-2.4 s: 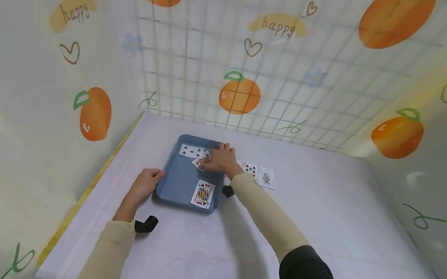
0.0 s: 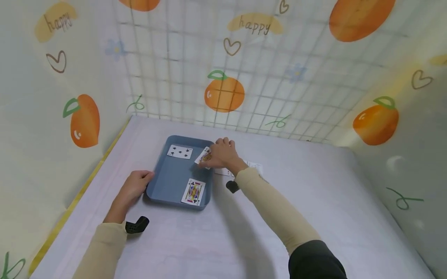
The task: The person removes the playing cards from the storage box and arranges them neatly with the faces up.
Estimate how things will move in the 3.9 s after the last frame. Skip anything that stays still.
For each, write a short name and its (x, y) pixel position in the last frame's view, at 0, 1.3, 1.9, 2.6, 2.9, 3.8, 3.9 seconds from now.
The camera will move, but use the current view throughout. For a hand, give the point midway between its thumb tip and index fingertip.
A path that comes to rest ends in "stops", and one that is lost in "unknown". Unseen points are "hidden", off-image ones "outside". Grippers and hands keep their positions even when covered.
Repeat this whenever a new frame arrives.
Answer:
queen of spades playing card: (205, 157) (227, 167) (224, 178) (220, 186) stops
right hand: (221, 158) (241, 169) (237, 180) (232, 186) (233, 187) (234, 179) (235, 176)

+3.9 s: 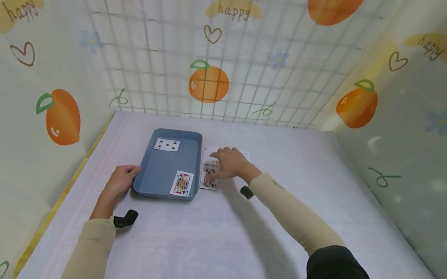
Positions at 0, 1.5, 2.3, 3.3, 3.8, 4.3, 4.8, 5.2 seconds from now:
right hand: (223, 166) (197, 141) (188, 142) (183, 140) (182, 141) (182, 139) (181, 140) (179, 141)

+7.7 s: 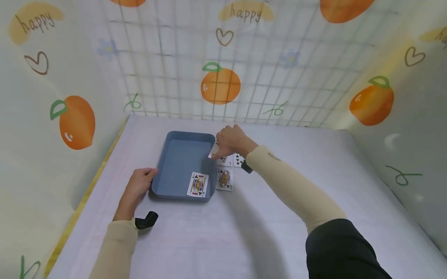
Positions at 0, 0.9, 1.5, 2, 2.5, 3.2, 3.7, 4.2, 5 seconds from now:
five of spades playing card: (214, 150) (241, 174) (243, 181) stops
right hand: (233, 152) (254, 174) (254, 181) (253, 181) (241, 167) (213, 170) (208, 181) (210, 183) (207, 180)

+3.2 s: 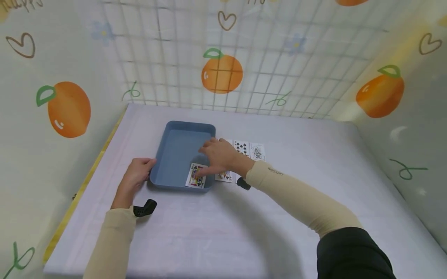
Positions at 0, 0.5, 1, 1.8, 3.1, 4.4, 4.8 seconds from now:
king of spades playing card: (197, 176) (195, 175) (195, 175) (194, 173) (209, 159) (262, 171) (262, 174)
right hand: (213, 161) (208, 172) (210, 174) (207, 171) (221, 158) (272, 173) (270, 177)

